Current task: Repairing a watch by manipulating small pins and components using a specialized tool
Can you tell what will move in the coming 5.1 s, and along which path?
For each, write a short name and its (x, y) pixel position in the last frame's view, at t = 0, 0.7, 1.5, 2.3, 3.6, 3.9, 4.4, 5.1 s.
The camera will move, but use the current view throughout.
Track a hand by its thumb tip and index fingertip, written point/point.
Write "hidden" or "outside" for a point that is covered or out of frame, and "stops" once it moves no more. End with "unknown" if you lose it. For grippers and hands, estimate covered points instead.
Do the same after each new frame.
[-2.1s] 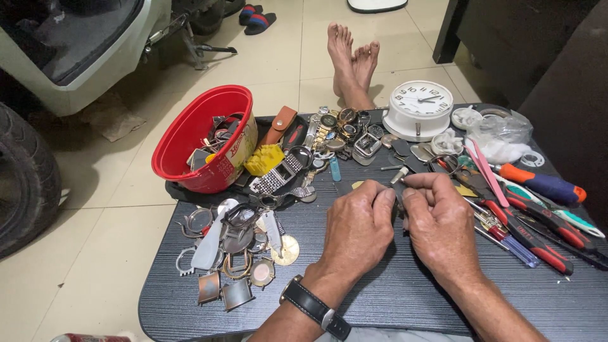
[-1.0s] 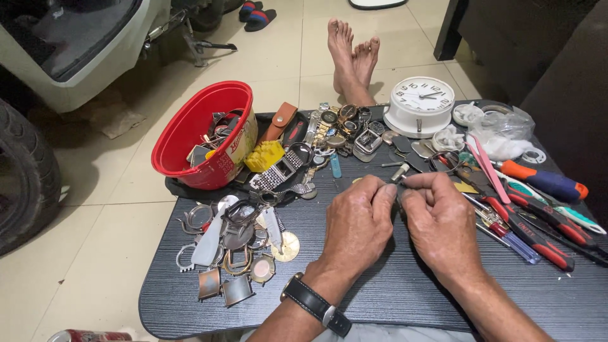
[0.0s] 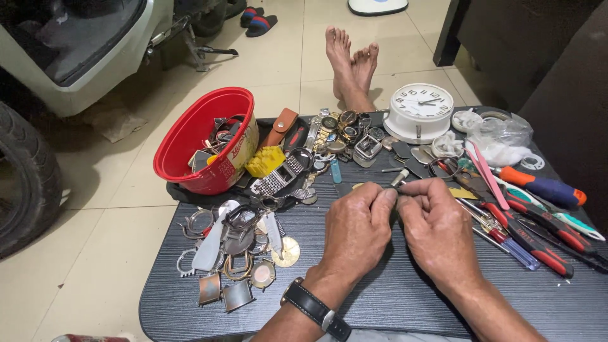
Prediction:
left hand: (388, 195)/(379, 214) (390, 196)/(382, 215) (377, 189)/(388, 206) (375, 187)/(376, 210) (381, 194)/(382, 208) (388, 195)/(383, 209) (377, 198)/(389, 209) (395, 199)/(398, 210)
right hand: (406, 203)/(405, 197) (406, 200)/(406, 193) (407, 197)/(409, 185) (405, 200)/(404, 190) (401, 198)/(400, 190) (401, 199)/(402, 186) (403, 189)/(400, 179) (409, 188)/(408, 179)

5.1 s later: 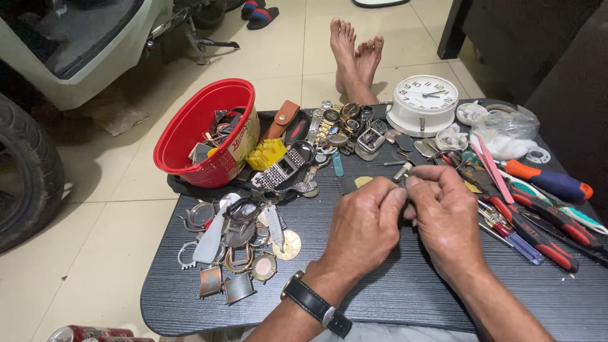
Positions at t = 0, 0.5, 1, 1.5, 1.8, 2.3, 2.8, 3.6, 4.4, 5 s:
left hand: (399, 192)/(402, 203) (389, 187)/(390, 201) (395, 190)/(393, 203) (392, 189)/(387, 201) (390, 187)/(386, 199) (386, 188)/(389, 203) (384, 185)/(387, 193) (387, 191)/(390, 195) (392, 193)/(394, 199) (385, 188)/(389, 199)
right hand: (413, 182)/(412, 172) (404, 189)/(400, 175) (410, 185)/(411, 174) (404, 192)/(404, 182) (408, 191)/(404, 175) (406, 191)/(406, 176) (402, 196)/(401, 182) (412, 192)/(411, 175) (410, 192)/(408, 181) (406, 193)/(405, 183)

